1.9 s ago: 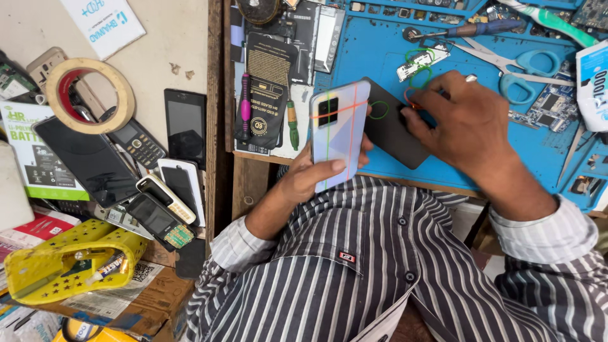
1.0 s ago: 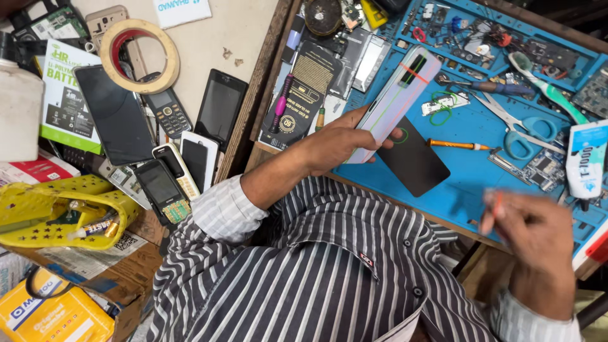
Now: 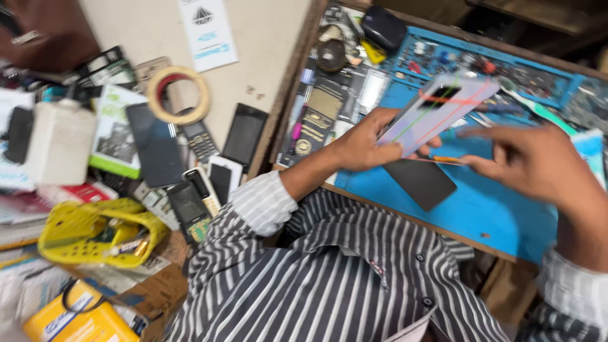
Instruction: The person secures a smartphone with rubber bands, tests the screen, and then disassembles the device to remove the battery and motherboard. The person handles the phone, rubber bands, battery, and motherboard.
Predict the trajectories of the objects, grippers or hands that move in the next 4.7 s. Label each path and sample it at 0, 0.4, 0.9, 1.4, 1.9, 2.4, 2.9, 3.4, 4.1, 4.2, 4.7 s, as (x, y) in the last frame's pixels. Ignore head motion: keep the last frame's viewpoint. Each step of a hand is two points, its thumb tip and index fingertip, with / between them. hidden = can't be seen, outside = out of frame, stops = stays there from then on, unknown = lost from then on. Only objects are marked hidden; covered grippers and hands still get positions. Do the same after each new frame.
light blue smartphone: (437, 114) (394, 104) (426, 134) (427, 170) (431, 166) (450, 124) (451, 125) (462, 136) (442, 130) (402, 109) (310, 98)
orange rubber band: (480, 186) (473, 174) (490, 181) (425, 166) (428, 165) (436, 133) (439, 136) (452, 149) (426, 142) (394, 124) (323, 105)
left hand: (402, 148)/(433, 135) (387, 135)/(419, 120) (413, 160)/(438, 130) (400, 168)/(411, 150) (411, 174)/(420, 162) (411, 101)/(458, 138) (415, 113)/(460, 139) (425, 144)/(466, 137) (401, 127)/(445, 124) (366, 119)/(410, 106) (326, 135)/(318, 69)
right hand: (471, 165)/(478, 132) (581, 248)/(569, 244) (567, 211)/(496, 128) (419, 194)/(420, 156) (435, 187)/(441, 147) (472, 158)/(481, 152) (477, 148)/(483, 142) (488, 138)/(523, 111) (486, 137)/(516, 105) (495, 125)/(510, 103) (459, 139)/(454, 130)

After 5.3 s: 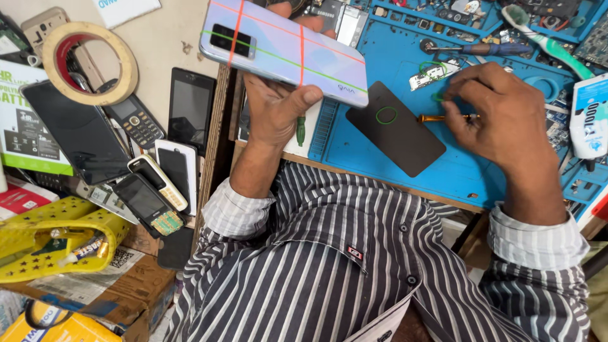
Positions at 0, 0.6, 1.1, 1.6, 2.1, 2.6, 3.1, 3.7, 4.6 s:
light blue smartphone: (284, 52) (313, 50) (367, 56) (429, 73) (426, 148) (441, 127) (465, 112) (459, 123) (436, 142)
orange rubber band: (302, 55) (325, 51) (373, 55) (434, 72) (423, 152) hidden hidden (450, 124) (426, 150)
green rubber band: (440, 98) (409, 105) (505, 96) (505, 78) (469, 117) (588, 108) (477, 103) (513, 153) (461, 122)
left hand: (321, 94)/(284, 19) (349, 84)/(306, 14) (399, 84)/(358, 28) (437, 103)/(411, 47) (412, 102)/(444, 142) (451, 151)/(446, 138) (442, 150)/(469, 130) (443, 166)/(491, 135) (433, 72)/(483, 138)
right hand: (443, 102)/(448, 96) (419, 103)/(421, 106) (538, 85)/(531, 112) (464, 101)/(501, 70) (475, 136)/(470, 119) (573, 101)/(576, 72) (508, 137)/(512, 109) (589, 200)/(540, 104) (492, 145)/(514, 112)

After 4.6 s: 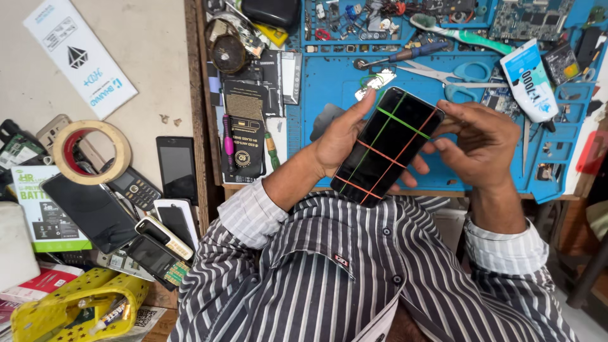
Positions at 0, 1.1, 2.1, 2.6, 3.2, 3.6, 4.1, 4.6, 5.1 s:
light blue smartphone: (388, 146) (387, 158) (383, 160) (408, 96) (361, 87) (377, 102) (372, 106) (364, 96) (370, 90)
orange rubber band: (381, 155) (383, 166) (380, 168) (421, 102) (364, 100) (374, 113) (371, 117) (366, 108) (370, 104)
green rubber band: (403, 123) (403, 134) (400, 136) (454, 120) (368, 140) (373, 151) (369, 155) (368, 146) (370, 141)
left hand: (365, 89)/(429, 132) (373, 124)/(417, 134) (367, 147)/(409, 152) (298, 60)/(391, 66) (315, 68)/(387, 63) (336, 73)/(397, 74) (336, 73)/(395, 77) (324, 73)/(381, 70) (326, 71)/(386, 69)
right hand: (439, 136)/(447, 104) (432, 135)/(437, 118) (428, 138)/(433, 120) (473, 107)/(464, 98) (408, 123)/(416, 108) (413, 106)/(419, 101) (412, 123)/(418, 112) (400, 131)/(409, 116) (393, 140)/(419, 105)

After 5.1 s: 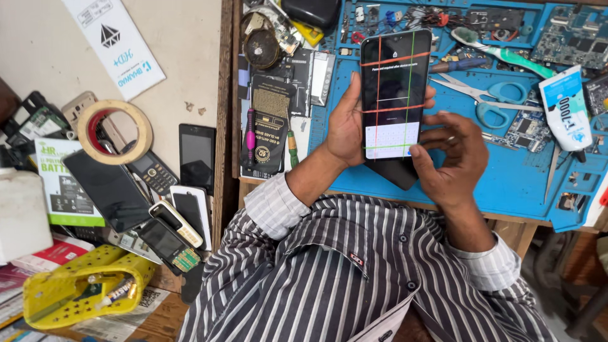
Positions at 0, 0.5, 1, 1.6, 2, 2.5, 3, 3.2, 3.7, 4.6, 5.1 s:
light blue smartphone: (394, 95) (389, 86) (376, 79) (372, 80) (383, 79) (389, 74) (399, 75) (405, 76) (404, 81) (405, 79) (401, 76)
orange rubber band: (392, 109) (388, 98) (381, 90) (377, 88) (387, 96) (387, 90) (396, 91) (400, 93) (397, 96) (401, 97) (397, 93)
green rubber band: (389, 146) (388, 139) (391, 128) (388, 125) (394, 129) (386, 131) (388, 132) (388, 134) (387, 136) (390, 135) (393, 133)
left hand: (351, 72)/(412, 76) (345, 66)/(410, 68) (333, 71)/(396, 60) (330, 70)/(390, 58) (340, 72)/(401, 65) (346, 68)/(402, 58) (363, 76)/(413, 63) (368, 79)/(416, 69) (361, 94)/(419, 91) (363, 90)/(421, 80) (360, 84)/(412, 82)
right hand: (412, 147)/(442, 114) (411, 152)/(425, 136) (386, 157)/(433, 119) (383, 144)/(425, 124) (381, 130)/(434, 101) (378, 163)/(426, 109) (377, 161)/(436, 100) (387, 153)/(453, 97) (387, 157)/(447, 107) (371, 174)/(404, 110) (361, 180)/(381, 119)

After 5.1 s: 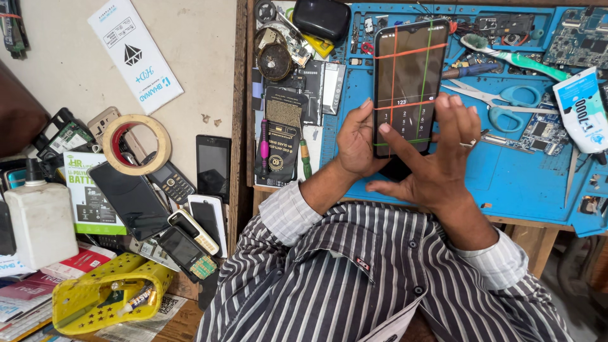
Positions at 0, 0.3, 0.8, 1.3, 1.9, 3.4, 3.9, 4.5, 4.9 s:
light blue smartphone: (409, 88) (405, 89) (406, 86) (397, 85) (405, 89) (396, 90) (395, 97) (416, 109) (402, 106)
orange rubber band: (405, 105) (402, 105) (403, 102) (397, 100) (400, 105) (399, 106) (396, 112) (406, 126) (402, 121)
green rubber band: (401, 143) (395, 143) (395, 141) (394, 139) (399, 142) (401, 142) (398, 146) (405, 157) (401, 156)
left hand: (368, 96)/(419, 94) (367, 95)/(422, 88) (367, 93)/(423, 91) (361, 90)/(416, 85) (367, 94)/(418, 97) (362, 96)/(412, 83) (358, 91)/(413, 82) (379, 101)/(420, 100) (365, 93)/(419, 87)
right hand: (370, 189)/(389, 129) (385, 179)/(414, 120) (377, 184)/(400, 129) (377, 186)/(400, 134) (394, 166)/(431, 99) (402, 154)/(437, 108) (414, 155)/(441, 115) (422, 104)/(472, 58) (445, 136)/(466, 113)

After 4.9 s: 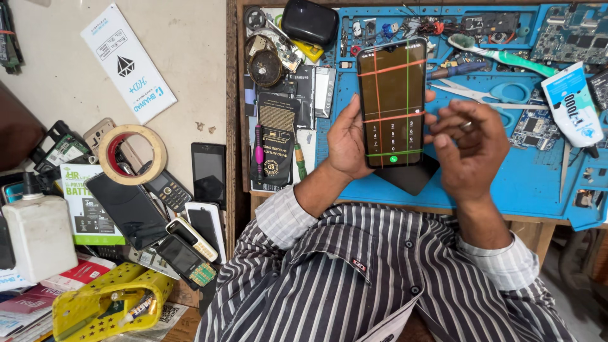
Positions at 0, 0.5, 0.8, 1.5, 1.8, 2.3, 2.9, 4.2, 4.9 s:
light blue smartphone: (392, 103) (384, 97) (384, 97) (395, 98) (396, 96) (391, 95) (393, 98) (506, 97) (451, 134)
orange rubber band: (393, 118) (389, 113) (388, 113) (395, 114) (397, 114) (393, 111) (393, 112) (504, 110) (454, 146)
green rubber band: (394, 153) (389, 149) (386, 149) (398, 150) (397, 148) (395, 147) (393, 148) (501, 153) (462, 183)
left hand: (354, 91)/(408, 82) (348, 92)/(403, 85) (348, 92)/(402, 85) (358, 92)/(409, 85) (358, 92)/(406, 76) (354, 89)/(405, 76) (355, 91)/(402, 74) (404, 115)/(419, 90) (414, 117)/(415, 76)
right hand: (438, 131)/(458, 106) (408, 138)/(437, 110) (407, 138)/(435, 109) (429, 140)/(443, 112) (379, 169)/(417, 116) (381, 174)/(414, 112) (375, 172)/(406, 110) (564, 136)/(458, 110) (510, 174)/(437, 119)

